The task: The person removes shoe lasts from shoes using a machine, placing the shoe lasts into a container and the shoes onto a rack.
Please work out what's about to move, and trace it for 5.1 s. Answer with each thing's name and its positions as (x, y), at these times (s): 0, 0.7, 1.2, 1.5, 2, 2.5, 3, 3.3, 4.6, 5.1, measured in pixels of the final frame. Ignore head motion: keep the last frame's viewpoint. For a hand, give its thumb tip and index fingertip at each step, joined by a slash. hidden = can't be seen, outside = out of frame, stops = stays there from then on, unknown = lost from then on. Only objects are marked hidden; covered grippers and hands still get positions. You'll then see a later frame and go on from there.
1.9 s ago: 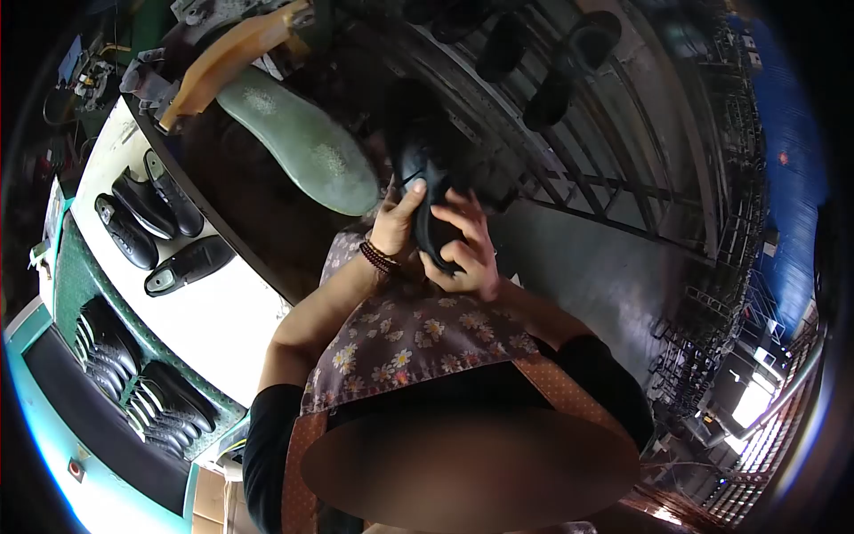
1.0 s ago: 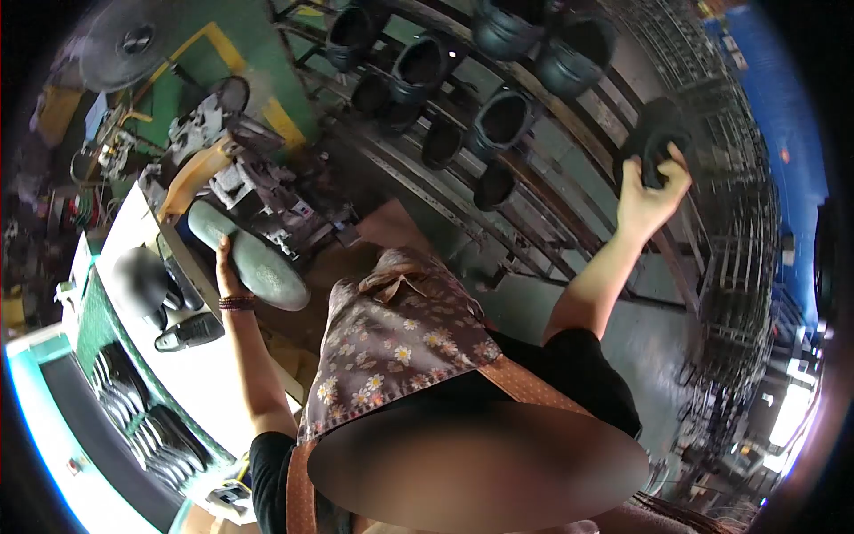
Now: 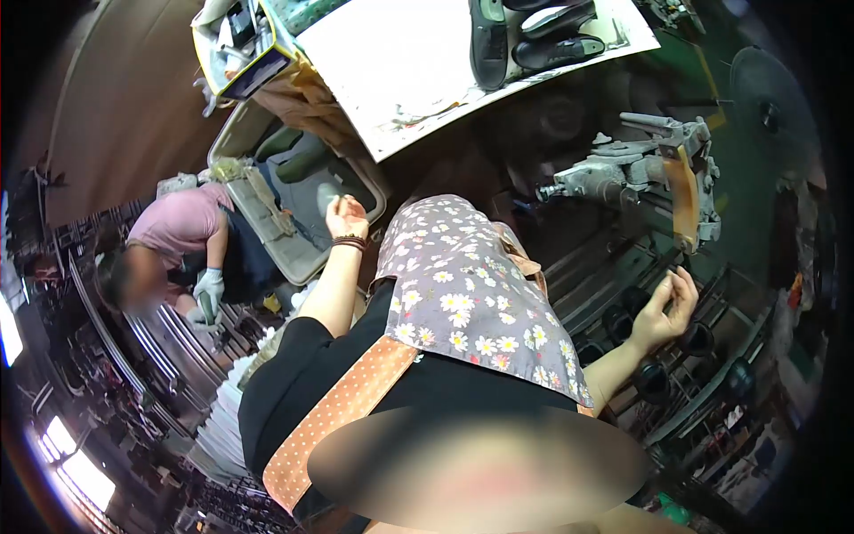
black leather shoe: (488, 43) (486, 35) (511, 19) (676, 83) (676, 197) (677, 215) (668, 214) (614, 216) (533, 407) (505, 417)
green shoe last: hidden hidden hidden hidden hidden hidden hidden (594, 161) (614, 163) (576, 102)
left hand: (334, 191)/(341, 188) (497, 19)/(463, 11) (473, 3)/(476, 6) (614, 24)/(624, 40) (665, 158)/(659, 173) (640, 147)/(634, 158) (616, 160)/(627, 142) (546, 195)/(550, 197) (636, 125)/(608, 139) (548, 54)/(564, 77)
right hand: (673, 276)/(676, 272) (622, 263)/(627, 258) (602, 235)/(609, 231) (628, 158)/(625, 140) (649, 181)/(645, 184) (628, 183)/(625, 180) (597, 185)/(609, 189) (535, 240)/(584, 234) (503, 376)/(508, 383) (491, 396)/(489, 411)

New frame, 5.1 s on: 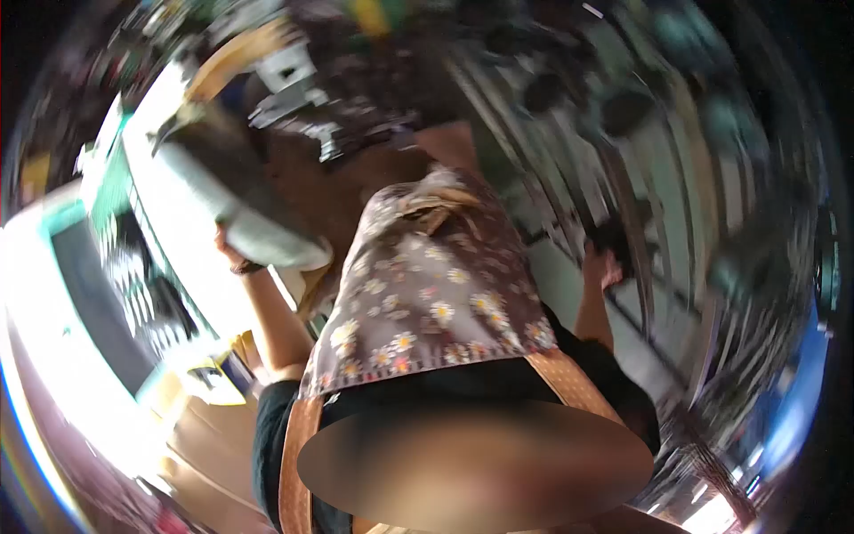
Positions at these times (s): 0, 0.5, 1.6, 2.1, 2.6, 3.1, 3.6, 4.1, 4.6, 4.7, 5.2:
black leather shoe: (614, 248) hidden hidden hidden (686, 320) (686, 320) (686, 320) (686, 320) (686, 320) (686, 320) hidden
black leather shoe: hidden hidden (160, 135) (150, 269) (188, 221) (239, 181) (276, 183) (405, 290) hidden hidden hidden
green shoe last: (240, 200) (262, 379) hidden hidden hidden hidden hidden hidden hidden hidden hidden
green shoe last: hidden hidden hidden hidden hidden hidden hidden (220, 158) (220, 158) (220, 158) (190, 227)
left hand: (207, 236)/(227, 195) (254, 395)/(257, 352) (329, 371)/(331, 366) (154, 270)/(169, 239) (161, 124)/(211, 50) (243, 81)/(275, 61) (259, 104)/(239, 61) (391, 236)/(432, 231) (222, 84)/(169, 39) (217, 80)/(200, 54) (197, 198)/(223, 159)
right hand: (591, 243)/(609, 247) (393, 177)/(390, 163) (181, 132)/(193, 125) (191, 298)/(210, 271) (230, 220)/(262, 161) (210, 174)/(244, 120) (257, 197)/(288, 123) (372, 349)/(382, 294) unknown

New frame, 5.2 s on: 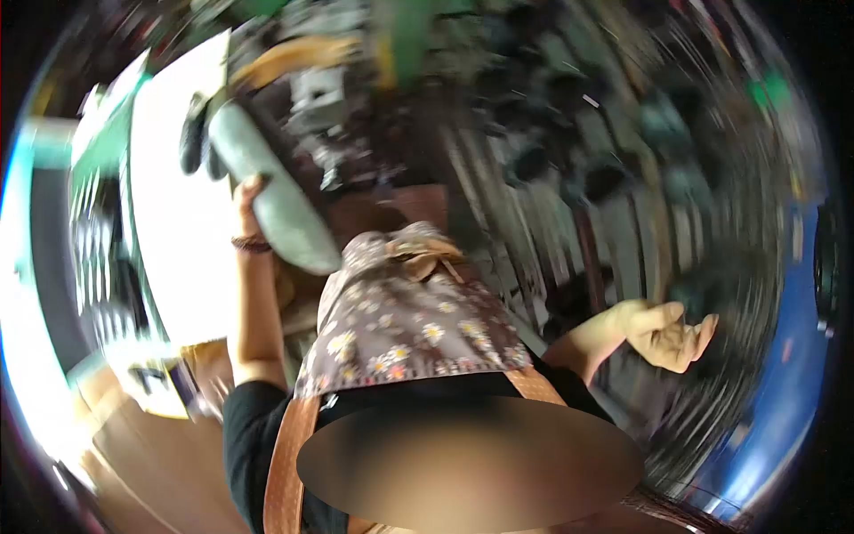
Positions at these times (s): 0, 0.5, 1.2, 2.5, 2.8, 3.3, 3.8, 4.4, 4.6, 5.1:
black leather shoe: (194, 133) (194, 133) (194, 133) (352, 175) (346, 203) (339, 219) (361, 217) (427, 277) (487, 285) (647, 333)
green shoe last: (274, 187) (282, 357) hidden hidden hidden hidden hidden hidden hidden hidden
left hand: (254, 185)/(268, 169) (270, 358)/(274, 343) (198, 261)/(198, 257) (207, 208)/(237, 130) (325, 129)/(330, 118) (307, 151)/(322, 146) (319, 183)/(293, 144) (408, 275)/(427, 275) (385, 237)/(407, 235) (288, 160)/(310, 154)
right hand: (685, 302)/(694, 332) (356, 218)/(352, 213) (353, 220)/(351, 216) (283, 223)/(288, 153) (317, 202)/(342, 149) (315, 200)/(327, 162) (334, 224)/(336, 208) (402, 339)/(422, 331) (478, 342)/(490, 356) (633, 339)/(641, 345)

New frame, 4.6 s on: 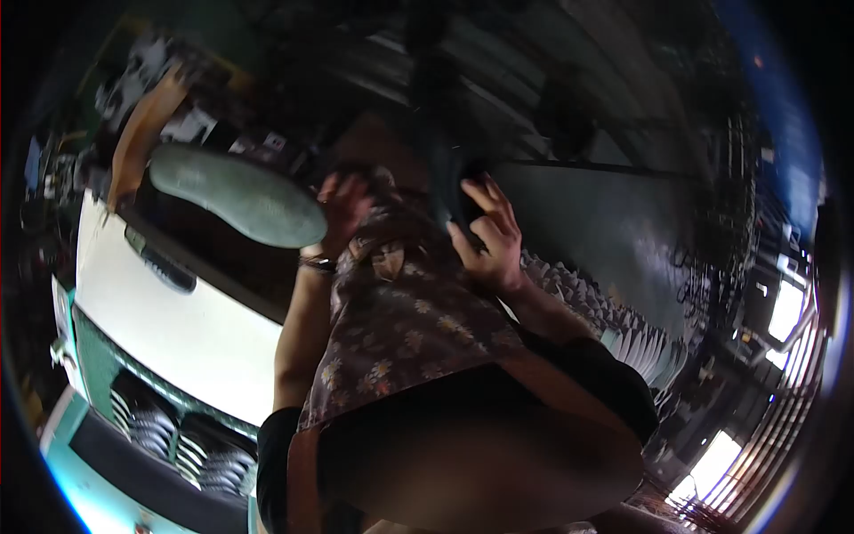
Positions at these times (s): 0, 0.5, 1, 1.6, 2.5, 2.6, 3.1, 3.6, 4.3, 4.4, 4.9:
black leather shoe: (451, 167) (640, 120) hidden hidden hidden hidden hidden hidden hidden hidden hidden
black leather shoe: (161, 262) (161, 262) (161, 262) (161, 262) (156, 257) (153, 262) (258, 160) (265, 159) (256, 199) (259, 206) (266, 188)
green shoe last: (237, 196) (241, 203) (293, 351) hidden hidden hidden hidden hidden hidden hidden hidden
left hand: (315, 195)/(334, 178) (188, 208)/(205, 187) (279, 362)/(269, 320) (323, 366)/(318, 360) (179, 268)/(189, 264) (179, 283)/(188, 280) (225, 197)/(207, 167) (229, 130)/(239, 119) (204, 188)/(216, 170) (216, 194)/(227, 178) (224, 159)/(237, 144)
right hand: (459, 225)/(480, 231) (620, 133)/(632, 134) (410, 108)/(410, 94) (310, 159)/(303, 154) (419, 174)/(414, 162) (386, 175)/(381, 162) (291, 182)/(264, 146) (251, 154)/(253, 140) (240, 199)/(231, 187) (252, 206)/(239, 182) (254, 177)/(251, 160)

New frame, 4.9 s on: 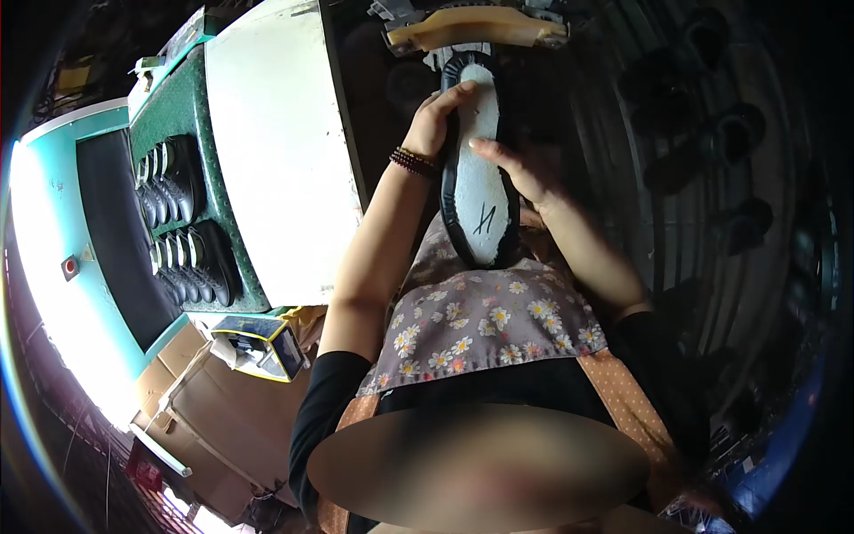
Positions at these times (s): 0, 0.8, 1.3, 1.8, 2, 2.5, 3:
black leather shoe: (478, 160) (483, 160) (508, 242) (643, 348) (718, 360) (734, 312) hidden
green shoe last: hidden hidden (507, 161) (507, 161) (508, 160) (530, 199) (420, 328)
left hand: (461, 85)/(481, 84) (465, 96)/(458, 76) (493, 202)/(520, 213) (518, 186)/(540, 190) (463, 130)/(496, 131) (451, 192)/(473, 153) (395, 318)/(402, 286)
right hand: (482, 142)/(483, 115) (483, 131)/(473, 118) (520, 275)/(538, 228) (626, 372)/(635, 363) (688, 377)/(692, 378) (715, 314)/(730, 317) (600, 202)/(598, 182)

